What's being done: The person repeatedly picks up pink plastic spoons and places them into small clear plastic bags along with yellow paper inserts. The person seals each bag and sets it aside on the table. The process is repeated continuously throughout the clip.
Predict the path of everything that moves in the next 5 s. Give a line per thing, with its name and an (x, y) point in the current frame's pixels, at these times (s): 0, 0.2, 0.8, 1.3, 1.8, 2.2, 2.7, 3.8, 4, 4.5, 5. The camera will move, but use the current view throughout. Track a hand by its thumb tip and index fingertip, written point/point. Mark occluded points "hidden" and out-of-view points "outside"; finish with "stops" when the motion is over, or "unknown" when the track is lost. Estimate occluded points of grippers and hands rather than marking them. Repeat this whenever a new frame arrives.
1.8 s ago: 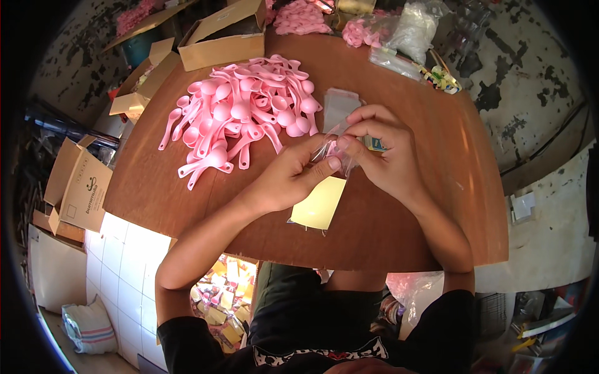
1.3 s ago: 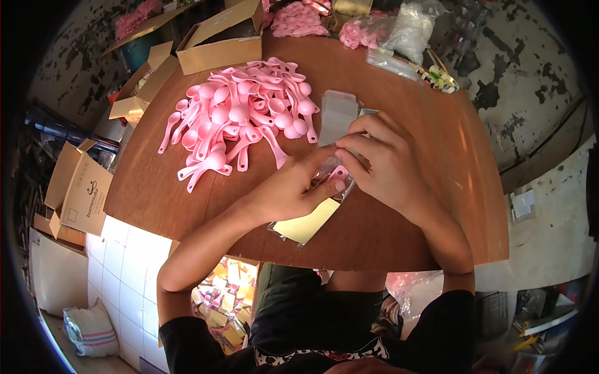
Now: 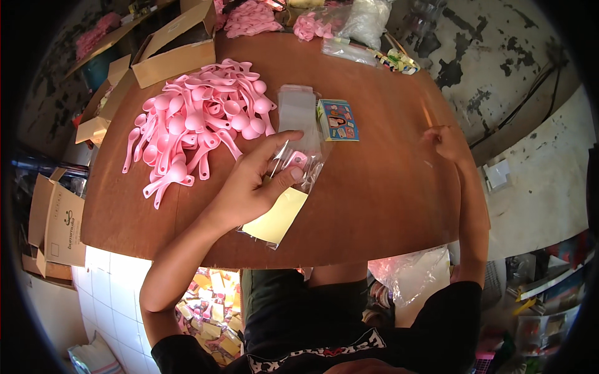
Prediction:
pink plastic spoon: (297, 161) (296, 156) (318, 140) (278, 138) (290, 150) (289, 156) (290, 158) hidden hidden hidden hidden
clear bag with yellow card: (285, 199) (288, 190) (315, 143) (294, 164) (304, 175) (302, 184) (303, 190) hidden hidden hidden hidden
clear plastic bag: hidden hidden hidden hidden hidden hidden hidden hidden hidden (297, 124) (294, 151)
left hand: (299, 172)/(300, 138) (297, 166)/(293, 127) (302, 185)/(259, 98) (301, 168)/(297, 135) (289, 155)/(295, 136) (279, 150)/(288, 142) (279, 158)/(292, 144) (212, 312)/(211, 295) (235, 332)/(236, 310) (264, 158)/(278, 128) (276, 156)/(288, 140)
right hand: (434, 135)/(427, 132) (431, 115)/(425, 106) (321, 106)/(315, 102) (322, 111)/(307, 110) (322, 153)/(316, 148) (324, 152)/(319, 144) (330, 161)/(323, 157) (327, 157)/(326, 143) (304, 167)/(301, 146) (303, 168)/(304, 138) (306, 181)/(298, 157)

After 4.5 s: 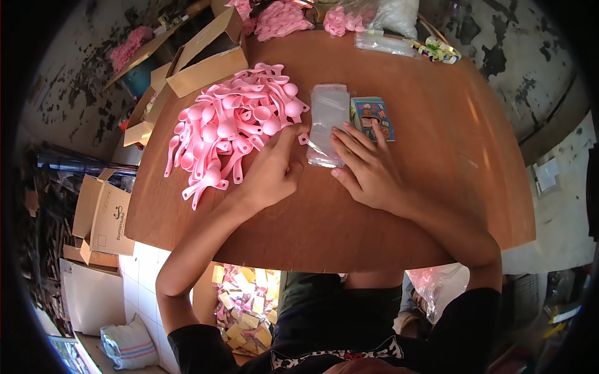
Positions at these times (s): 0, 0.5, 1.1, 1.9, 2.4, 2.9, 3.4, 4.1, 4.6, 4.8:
pink plastic spoon: hidden hidden hidden hidden hidden (297, 106) (314, 87) (331, 132) (342, 125) (357, 112)
clear plastic bag: (328, 126) (323, 154) (303, 133) (309, 168) (310, 185) (314, 198) (310, 193) (306, 189) (312, 183) (313, 182)
yellow-backed printed card: (373, 118) (373, 118) (370, 118) (317, 156) (305, 188) (310, 205) (304, 197) (300, 197) (305, 191) (307, 190)
left hand: (295, 162)/(306, 132) (306, 159)/(315, 143) (290, 133)/(297, 126) (314, 157)/(321, 152) (321, 165)/(322, 143) (333, 202)/(344, 173) (330, 192)/(336, 162) (327, 175)/(324, 148) (324, 175)/(326, 142) (324, 179)/(328, 141)
right hand: (335, 171)/(335, 140) (338, 184)/(328, 161) (385, 138)/(383, 128) (342, 137)/(342, 127) (330, 174)/(327, 166) (301, 106)/(301, 95) (323, 94)/(321, 92) (326, 138)/(323, 135) (363, 98)/(356, 85) (384, 81)/(374, 68)

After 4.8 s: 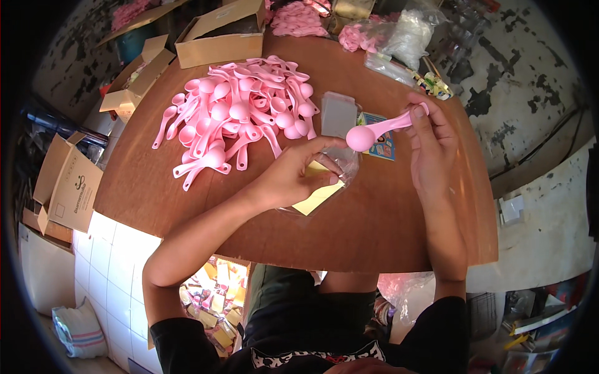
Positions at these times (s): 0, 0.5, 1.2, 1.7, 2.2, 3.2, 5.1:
pink plastic spoon: (386, 127) (366, 138) (354, 147) (335, 159) (331, 176) (327, 171) (323, 153)
clear plastic bag: (324, 182) (323, 186) (321, 188) (314, 194) (305, 206) (303, 204) (307, 185)
yellow-backed printed card: (318, 189) (317, 190) (315, 196) (307, 202) (297, 215) (295, 214) (298, 201)
left hand: (336, 181)/(346, 146) (338, 182)/(348, 144) (342, 167)/(344, 144) (335, 169)/(341, 148) (333, 184)/(341, 165) (330, 178)/(336, 162) (326, 163)/(327, 138)
right hand: (418, 109)/(408, 95) (391, 113)/(380, 103) (370, 127)/(383, 118) (346, 152)/(353, 144) (351, 162)/(354, 159) (351, 160)/(357, 158) (465, 175)/(459, 168)

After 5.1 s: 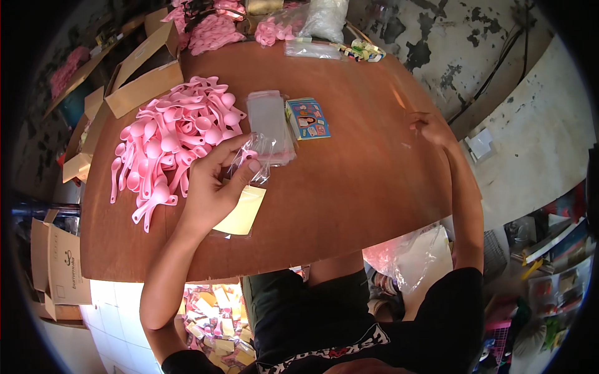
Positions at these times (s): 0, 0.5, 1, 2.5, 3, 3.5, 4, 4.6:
pink plastic spoon: (249, 156) (247, 154) (286, 181) (319, 147) (319, 142) (329, 139) (331, 127) (334, 130)
clear plastic bag: (244, 192) (245, 187) (284, 192) (308, 155) (307, 146) (316, 144) (316, 131) (318, 136)
yellow-backed printed card: (241, 209) (241, 204) (282, 206) (305, 169) (306, 158) (315, 159) (315, 143) (318, 148)
left hand: (254, 165)/(250, 140) (255, 158)/(254, 144) (286, 160)/(287, 157) (249, 309)/(260, 313) (260, 354)/(265, 354) (259, 352)/(263, 352) (254, 362)/(259, 362) (258, 367)/(263, 367)
right hand: (417, 128)/(409, 123) (419, 108)/(415, 105) (338, 151)/(327, 140) (324, 122)/(319, 119) (325, 123)/(319, 120) (333, 120)/(329, 118) (335, 108)/(329, 106) (336, 110)/(330, 108)

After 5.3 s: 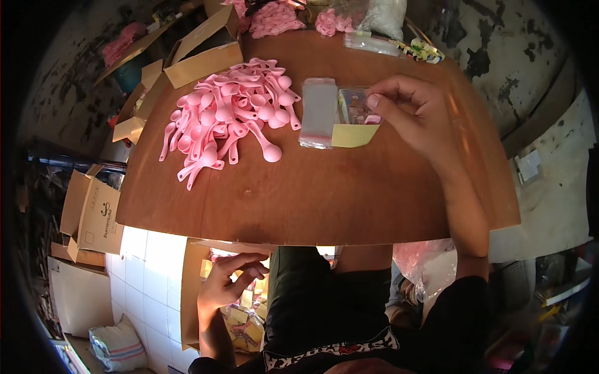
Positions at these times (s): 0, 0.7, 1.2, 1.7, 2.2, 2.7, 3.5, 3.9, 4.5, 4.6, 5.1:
pink plastic spoon: (372, 120) (335, 156) (329, 156) (328, 156) (325, 154) (318, 161) hidden hidden hidden hidden hidden
clear plastic bag: (357, 123) (322, 174) (318, 177) (318, 182) (315, 182) (311, 188) hidden hidden hidden hidden hidden
yellow-backed printed card: (354, 136) (323, 181) (317, 185) (316, 185) (314, 184) (310, 191) hidden hidden hidden hidden hidden
clear plastic bag: hidden hidden hidden hidden hidden hidden (317, 114) (317, 114) (315, 120) (310, 125) (319, 141)
left hand: (260, 275)/(262, 262) (338, 174)/(325, 143) (303, 156)/(306, 148) (297, 161)/(305, 154) (296, 163)/(301, 154) (306, 197)/(304, 152) (249, 309)/(250, 290) (293, 213)/(300, 193) (306, 123)/(307, 120) (306, 122)/(307, 116) (310, 135)/(312, 135)
right hand: (373, 100)/(368, 99) (339, 151)/(331, 144) (336, 154)/(330, 148) (341, 163)/(334, 158) (339, 171)/(331, 160) (328, 189)/(322, 162) (324, 157)/(320, 136) (328, 154)/(326, 132) (358, 124)/(355, 109) (364, 126)/(362, 116) (399, 101)/(398, 97)

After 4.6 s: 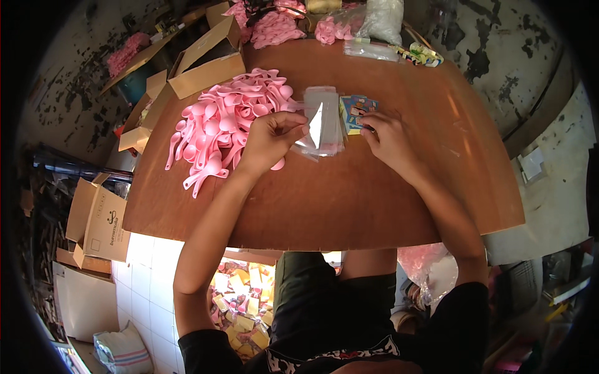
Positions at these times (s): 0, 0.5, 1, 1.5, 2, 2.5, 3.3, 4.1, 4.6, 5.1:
clear plastic bag: (312, 132) (321, 147) (326, 152) (321, 162) (320, 164) (317, 164) (293, 180) stops
yellow-backed printed card: (359, 112) (358, 108) (348, 111) (334, 129) (336, 129) (332, 141) (295, 178) stops
clear plastic bag: hidden hidden hidden hidden (315, 111) (315, 111) (296, 136) (325, 152) stops
yellow-backed printed card: hidden hidden hidden (347, 106) (347, 106) (347, 106) (355, 113) (349, 116) (344, 119) hidden
left hand: (307, 128)/(308, 123) (311, 141)/(314, 141) (316, 146)/(317, 144) (321, 154)/(320, 153) (319, 157)/(320, 152) (322, 155)/(322, 150) (287, 124)/(288, 119) (315, 150)/(317, 144) (316, 151)/(319, 147) (314, 152)/(317, 149)
right hand: (365, 131)/(362, 121) (397, 104)/(395, 100) (384, 108)/(380, 104) (368, 118)/(367, 115) (371, 119)/(370, 114) (359, 128)/(360, 125) (368, 131)/(368, 120) (374, 116)/(372, 111) (372, 113)/(366, 108) unknown

